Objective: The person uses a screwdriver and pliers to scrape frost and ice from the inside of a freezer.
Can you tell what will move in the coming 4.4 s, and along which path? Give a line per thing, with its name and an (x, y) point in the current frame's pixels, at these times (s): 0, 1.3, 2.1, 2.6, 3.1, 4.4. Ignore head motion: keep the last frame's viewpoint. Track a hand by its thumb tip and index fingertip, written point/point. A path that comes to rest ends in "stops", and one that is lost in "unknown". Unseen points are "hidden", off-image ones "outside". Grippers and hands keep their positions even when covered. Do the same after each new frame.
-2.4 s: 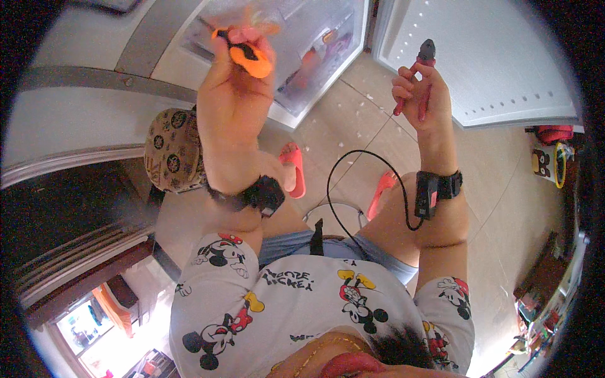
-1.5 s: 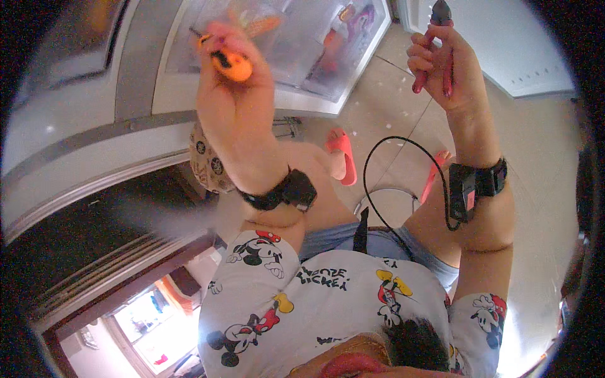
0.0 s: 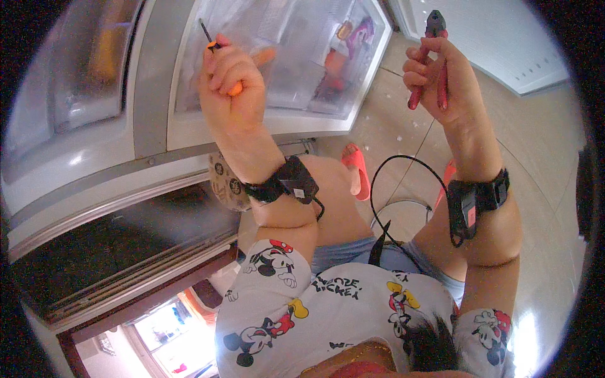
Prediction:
orange and black screwdriver: (217, 55) (215, 40) (214, 45) (219, 38) (228, 31) outside
red-handled pliers: (431, 55) (428, 56) (422, 63) (421, 68) (421, 68) (417, 64)
left hand: (207, 51)/(219, 37) (203, 37)/(218, 22) (204, 41)/(221, 25) (206, 40)/(224, 24) (219, 30)/(239, 9) outside
right hand: (423, 38)/(425, 50) (416, 41)/(417, 52) (413, 43)/(413, 56) (411, 48)/(412, 60) (411, 49)/(413, 63) (407, 48)/(411, 58)

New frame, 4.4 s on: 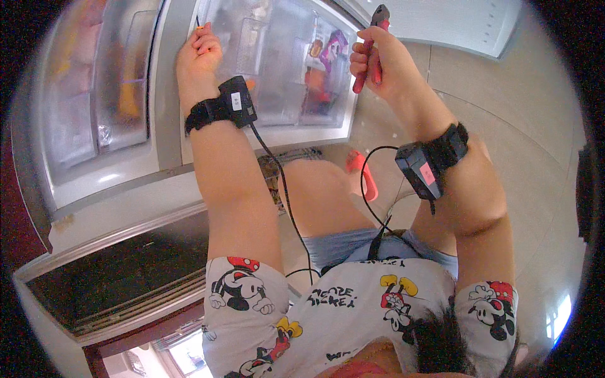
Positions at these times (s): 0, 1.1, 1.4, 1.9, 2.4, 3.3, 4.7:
orange and black screwdriver: (200, 30) (208, 29) (208, 29) (208, 21) (220, 20) (248, 97) (342, 131)
red-handled pliers: (372, 45) (374, 42) (377, 45) (379, 55) (375, 56) (434, 36) (432, 46)
left hand: (198, 31)/(207, 24) (206, 30)/(212, 25) (209, 27)/(215, 22) (205, 20)/(209, 22) (206, 35)/(206, 38) (241, 91)/(253, 82) (334, 125)/(347, 118)
right hand: (356, 33)/(366, 43) (357, 26)/(365, 37) (363, 28)/(373, 40) (364, 41)/(371, 50) (347, 53)/(354, 59) (419, 19)/(427, 28) (423, 36)/(430, 44)

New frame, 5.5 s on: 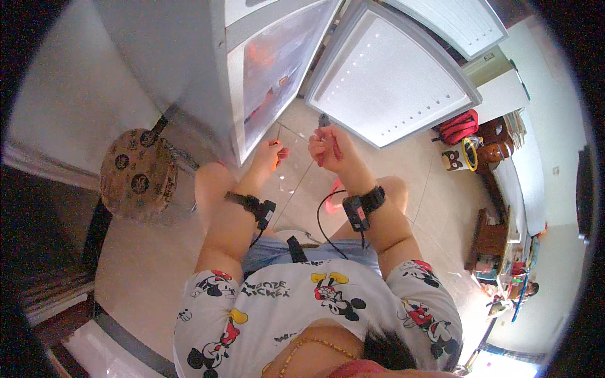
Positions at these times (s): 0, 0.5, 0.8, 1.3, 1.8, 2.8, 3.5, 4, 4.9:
orange and black screwdriver: (277, 156) (256, 166) (251, 167) (267, 166) (271, 140) (257, 89) (270, 79) (266, 85) (273, 106)
red-handled pliers: (325, 137) (283, 106) (274, 105) (296, 109) (317, 130) (296, 120) (303, 112) (296, 119) (304, 124)
left hand: (280, 144)/(280, 144) (266, 157)/(262, 162) (260, 161)/(257, 165) (272, 165)/(270, 154) (266, 132)/(267, 120) (245, 81)/(256, 79) (265, 72)/(268, 71) (264, 79)/(264, 76) (275, 100)/(269, 96)
right hand: (322, 129)/(326, 136) (278, 95)/(280, 95) (264, 99)/(267, 100) (285, 104)/(288, 105) (310, 121)/(304, 129) (290, 137)/(305, 112) (288, 122)/(304, 105) (283, 117)/(292, 112) (292, 117)/(295, 118)

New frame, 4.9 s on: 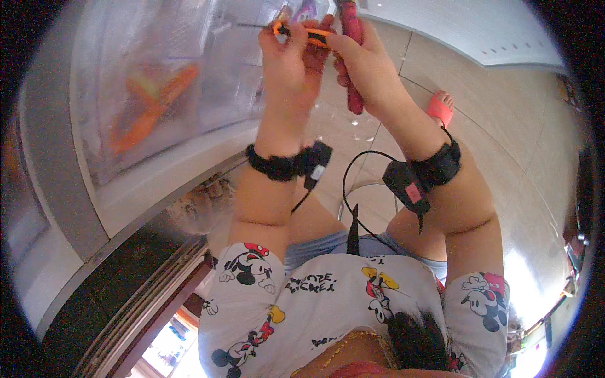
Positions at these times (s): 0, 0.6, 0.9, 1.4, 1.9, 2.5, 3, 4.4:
orange and black screwdriver: (291, 33) (271, 34) (273, 16) (271, 15) (269, 16) (268, 19) (267, 23) (267, 16)
red-handled pliers: (352, 43) (347, 46) (341, 58) (333, 58) (325, 55) (332, 52) (332, 48) (328, 48)
left hand: (289, 24)/(281, 21) (260, 25)/(265, 22) (266, 10)/(267, 10) (267, 8)/(265, 9) (265, 9)/(264, 10) (263, 12)/(261, 12) (259, 17)/(262, 15) (259, 11)/(259, 11)
right hand: (326, 39)/(335, 36) (328, 45)/(342, 26) (316, 56)/(332, 40) (306, 60)/(324, 43) (303, 60)/(322, 42) (304, 59)/(321, 41) (308, 53)/(322, 36) (309, 63)/(326, 38)

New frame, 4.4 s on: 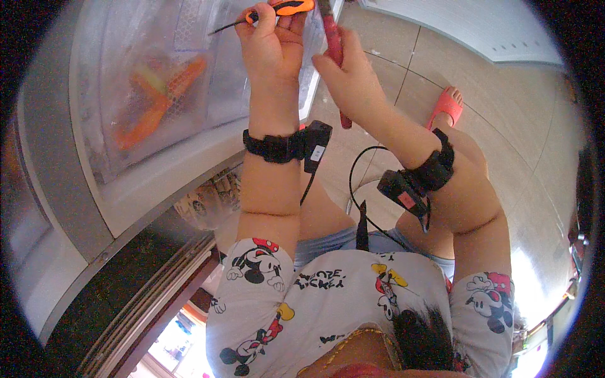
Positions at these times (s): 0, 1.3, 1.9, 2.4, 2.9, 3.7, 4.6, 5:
orange and black screwdriver: (269, 11) (270, 18) (268, 11) (268, 12) (264, 19) (254, 48) (294, 52) (339, 32)
red-handled pliers: (334, 43) (356, 41) (334, 40) (335, 39) (335, 38) (345, 51) (350, 74) (378, 58)
left hand: (261, 7)/(260, 7) (262, 12)/(264, 12) (259, 6)/(260, 8) (258, 7)/(260, 9) (250, 17)/(252, 17) (233, 49)/(241, 41) (292, 47)/(299, 37) (292, 39)/(300, 29)
right hand: (314, 58)/(331, 33) (339, 41)/(349, 20) (321, 52)/(335, 20) (318, 51)/(333, 20) (315, 52)/(328, 22) (327, 45)/(335, 41) (332, 55)/(324, 58) (369, 32)/(359, 42)

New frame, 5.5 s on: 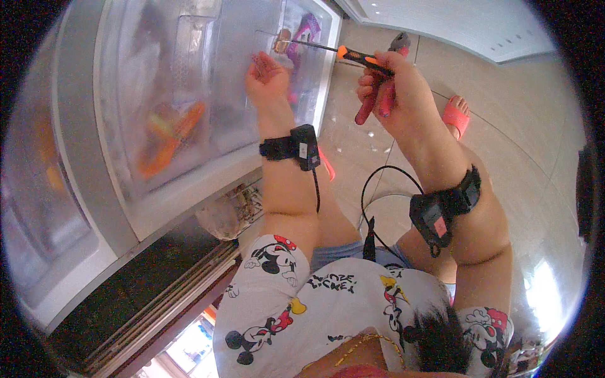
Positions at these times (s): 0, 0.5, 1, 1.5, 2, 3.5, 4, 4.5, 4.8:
orange and black screwdriver: (350, 55) (352, 41) (409, 44) outside outside outside (354, 8) (361, 18) (359, 32)
red-handled pliers: (385, 77) (389, 65) (434, 67) (424, 3) outside outside (406, 19) (409, 9) (398, 19)
clear plastic freezer drawer: (241, 76) (263, 79) (288, 54) (308, 34) (323, 21) (313, 34) (292, 55) (292, 35) (292, 32)
left hand: (252, 66)/(252, 59) (288, 62)/(293, 52) (309, 85)/(296, 67) (314, 82)/(297, 71) (303, 71)/(294, 63) (286, 73)/(278, 62) (268, 85)/(252, 76) (273, 84)/(258, 70) (284, 98)/(264, 78)
right hand: (381, 52)/(372, 60) (383, 40)/(374, 50) (428, 46)/(423, 54) outside outside outside outside (383, 18)/(397, 3) (375, 25)/(387, 10)

